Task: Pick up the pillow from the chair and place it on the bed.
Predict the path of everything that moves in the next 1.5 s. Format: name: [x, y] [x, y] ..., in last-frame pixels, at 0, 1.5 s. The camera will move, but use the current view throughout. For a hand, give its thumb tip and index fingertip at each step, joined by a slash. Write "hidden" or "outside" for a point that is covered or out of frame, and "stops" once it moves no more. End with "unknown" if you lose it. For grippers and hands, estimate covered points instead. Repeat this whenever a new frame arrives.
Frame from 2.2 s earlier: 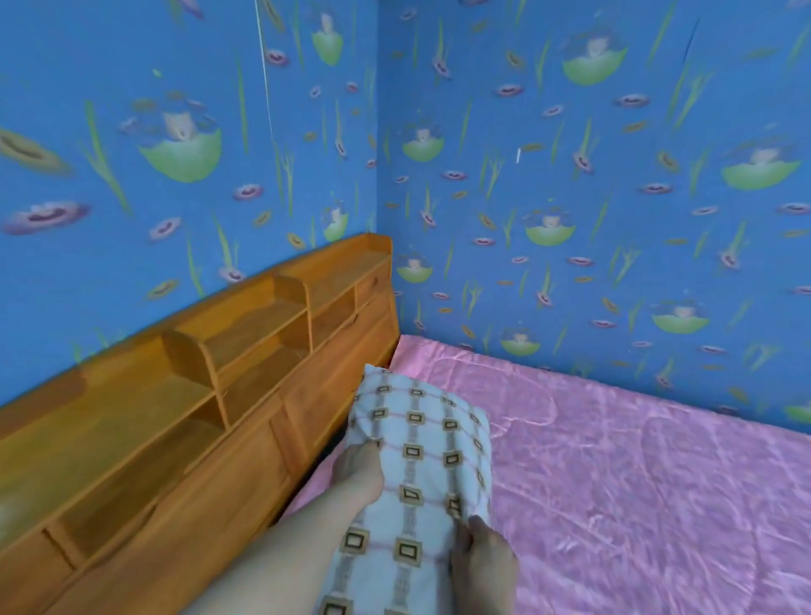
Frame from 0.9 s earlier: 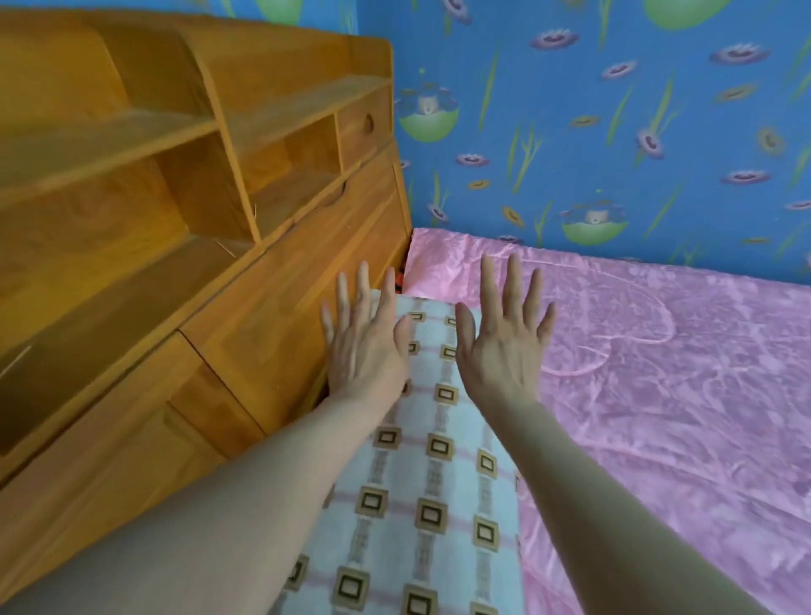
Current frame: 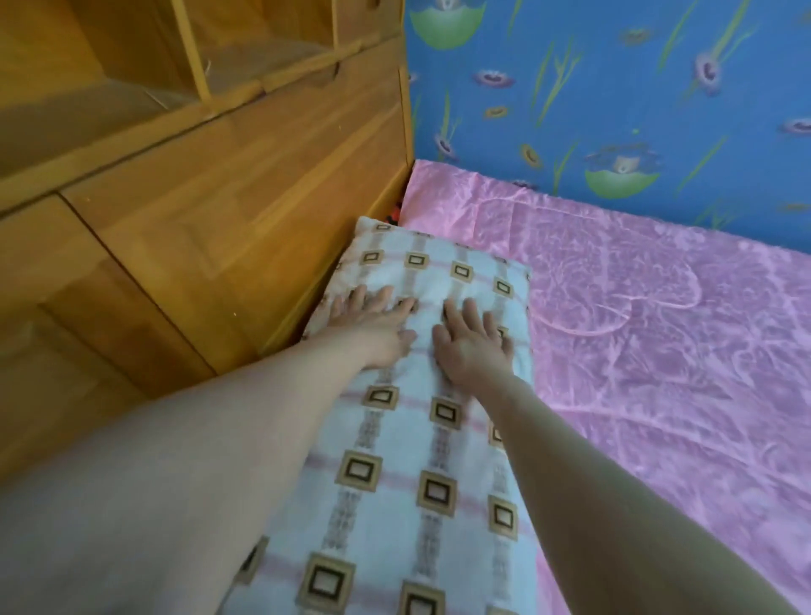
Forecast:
white pillow with brown square pattern: [405, 425] [375, 594]
left hand: [412, 321]/[411, 288] [247, 476]/[245, 474]
right hand: [444, 320]/[452, 293] [487, 505]/[528, 470]

